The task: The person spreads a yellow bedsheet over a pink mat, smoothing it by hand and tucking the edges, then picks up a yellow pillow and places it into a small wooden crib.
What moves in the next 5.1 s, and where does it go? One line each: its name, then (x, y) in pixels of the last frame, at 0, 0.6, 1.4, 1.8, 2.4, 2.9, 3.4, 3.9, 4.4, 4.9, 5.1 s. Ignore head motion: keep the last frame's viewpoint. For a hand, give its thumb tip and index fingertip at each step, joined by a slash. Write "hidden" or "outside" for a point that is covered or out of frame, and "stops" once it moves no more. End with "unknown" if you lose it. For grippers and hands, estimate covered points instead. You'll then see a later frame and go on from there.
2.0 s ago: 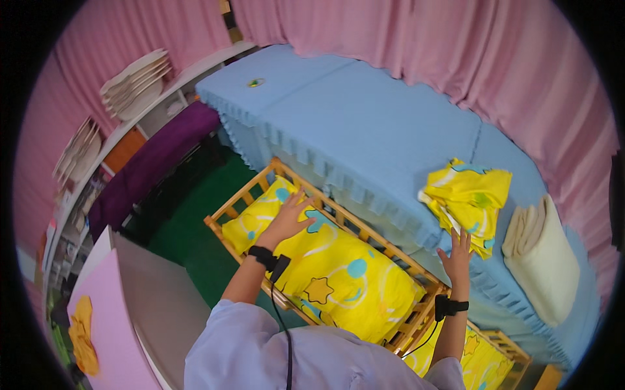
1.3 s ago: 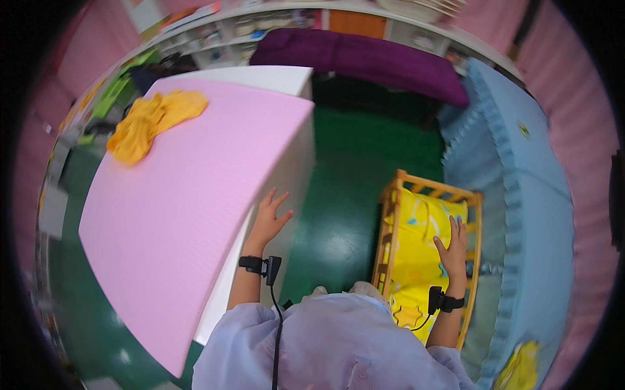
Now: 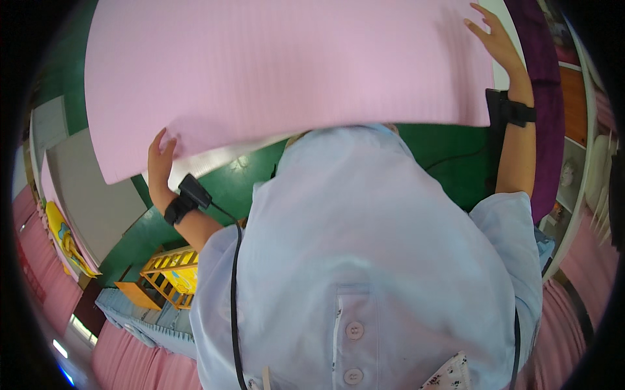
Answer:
yellow ruffled bedsheet: hidden hidden hidden outside outside outside (440, 27) (351, 32) (342, 3) (274, 39) (255, 52)
left hand: (173, 146)/(167, 135) (185, 164)/(174, 156) (188, 142)/(179, 142) (187, 152)/(181, 146) (180, 142)/(180, 141) (253, 29)/outside (208, 37)/(209, 21) (171, 91)/(155, 73) (311, 37)/(338, 26) (129, 191)/(126, 189) (139, 205)/(142, 201)
right hand: (463, 25)/(469, 8) outside outside outside outside (511, 183)/(512, 150) (527, 184)/(535, 173) (494, 97)/(497, 85) (391, 88)/(389, 59) (433, 113)/(427, 84) (462, 100)/(472, 83)

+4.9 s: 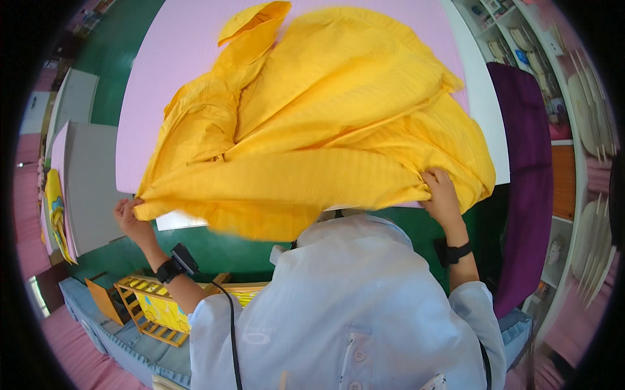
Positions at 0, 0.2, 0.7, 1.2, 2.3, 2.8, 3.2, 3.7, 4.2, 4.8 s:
yellow ruffled bedsheet: (312, 122) (297, 130) (321, 142) (336, 47) (365, 119) (334, 119) (252, 142) (241, 146) (231, 129) (142, 148)
left hand: (141, 204)/(140, 201) (144, 221)/(148, 220) (141, 207)/(155, 192) (52, 104)/(62, 90) (102, 192)/(107, 187) (74, 222)/(77, 213) (120, 215)/(126, 207) (129, 188)/(137, 181) (102, 172)/(111, 163) (114, 160)/(124, 152)
right hand: (427, 204)/(426, 178) (454, 193)/(464, 178) (511, 203)/(509, 200) (602, 172)/(605, 173) (460, 204)/(453, 197) (470, 200)/(465, 193) (461, 196)/(468, 198) (364, 169)/(368, 171) (321, 182)/(341, 190) (150, 188)/(161, 191)

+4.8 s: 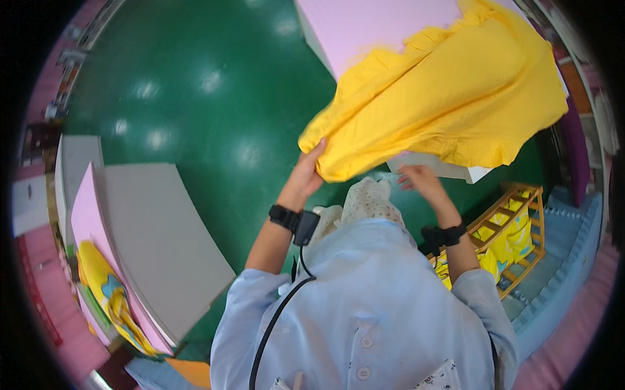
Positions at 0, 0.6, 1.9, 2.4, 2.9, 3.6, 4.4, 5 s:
yellow ruffled bedsheet: (449, 97) (449, 103) (478, 54) (492, 37) outside outside outside outside
left hand: (330, 139)/(334, 128) (342, 145)/(349, 139) outside outside outside outside outside outside
right hand: (408, 165)/(407, 169) (404, 185)/(400, 172) (436, 74)/(453, 74) (460, 55)/(460, 58) outside outside outside/(301, 8) outside

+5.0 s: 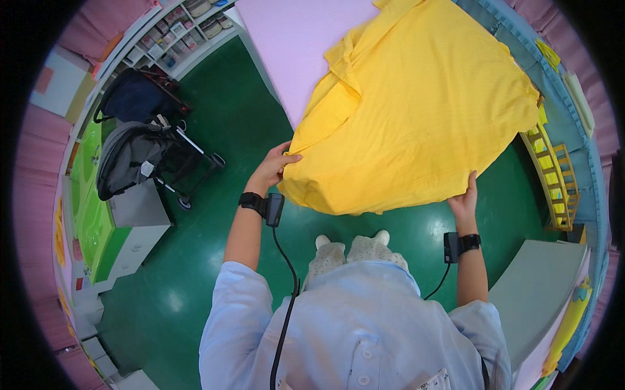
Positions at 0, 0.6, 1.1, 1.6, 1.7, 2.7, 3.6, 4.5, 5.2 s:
yellow ruffled bedsheet: (410, 112) (398, 116) (404, 115) (394, 105) (399, 98) (406, 71) outside (345, 2) (336, 7)
left hand: (300, 153)/(295, 146) (250, 157)/(262, 149) (278, 164)/(290, 166) (272, 179)/(273, 175) (267, 175)/(263, 173) (346, 56)/(346, 63) (238, 20)/(239, 17) (315, 10)/(319, 17) outside
right hand: (473, 172)/(457, 163) (439, 193)/(427, 181) (447, 206)/(437, 195) (425, 214)/(427, 208) (425, 218)/(432, 212) (347, 191)/(365, 190) (257, 69)/(271, 60) (253, 43)/(255, 40) (245, 20)/(250, 18)

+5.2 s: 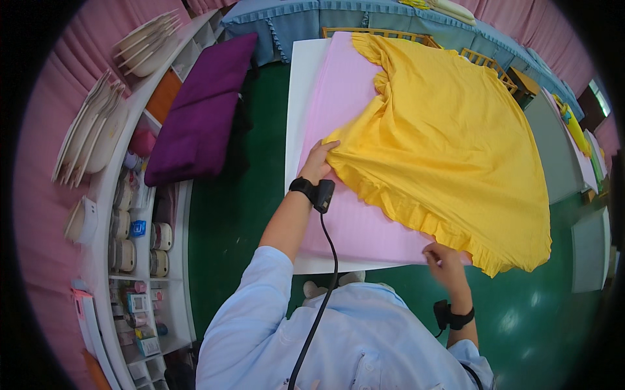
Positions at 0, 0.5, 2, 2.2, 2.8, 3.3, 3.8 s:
yellow ruffled bedsheet: (454, 156) (436, 149) (389, 172) (395, 177) (396, 186) (414, 193) (414, 193)
left hand: (334, 142)/(335, 138) (281, 197)/(283, 191) (256, 220)/(265, 218) (275, 225)/(278, 225) (287, 264)/(288, 258) (269, 241)/(269, 240) (262, 228)/(259, 225)
right hand: (422, 257)/(423, 250) (391, 233)/(402, 212) (412, 281)/(411, 278) (421, 300)/(420, 299) (461, 305)/(461, 301) (454, 306)/(458, 301) (484, 303)/(486, 303)

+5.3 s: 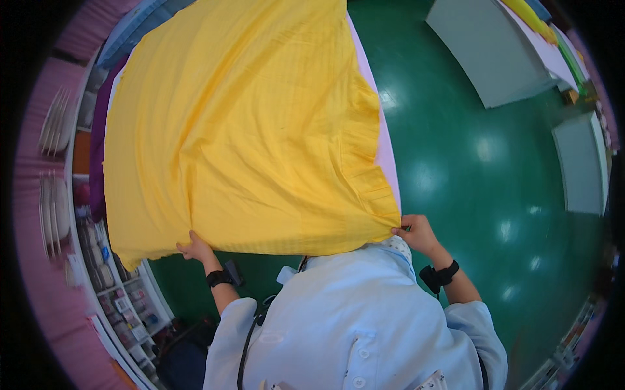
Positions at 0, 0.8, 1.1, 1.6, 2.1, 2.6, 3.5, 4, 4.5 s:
yellow ruffled bedsheet: (254, 132) (247, 155) (246, 146) (270, 88) (261, 39) (271, 3) (272, 2) outside (284, 1)
left hand: (191, 227)/(178, 241) (345, 232)/(333, 220) (350, 236)/(338, 228) (316, 219)/(298, 221) (343, 87)/(323, 78) (343, 34)/(336, 31) (360, 23)/(358, 20) (345, 32)/(345, 41) (353, 14)/(348, 20)
right hand: (394, 231)/(395, 226) (396, 192)/(388, 187) (398, 163)/(391, 159) (438, 101)/(435, 104) (430, 55)/(429, 58) outside/(388, 3) outside outside outside

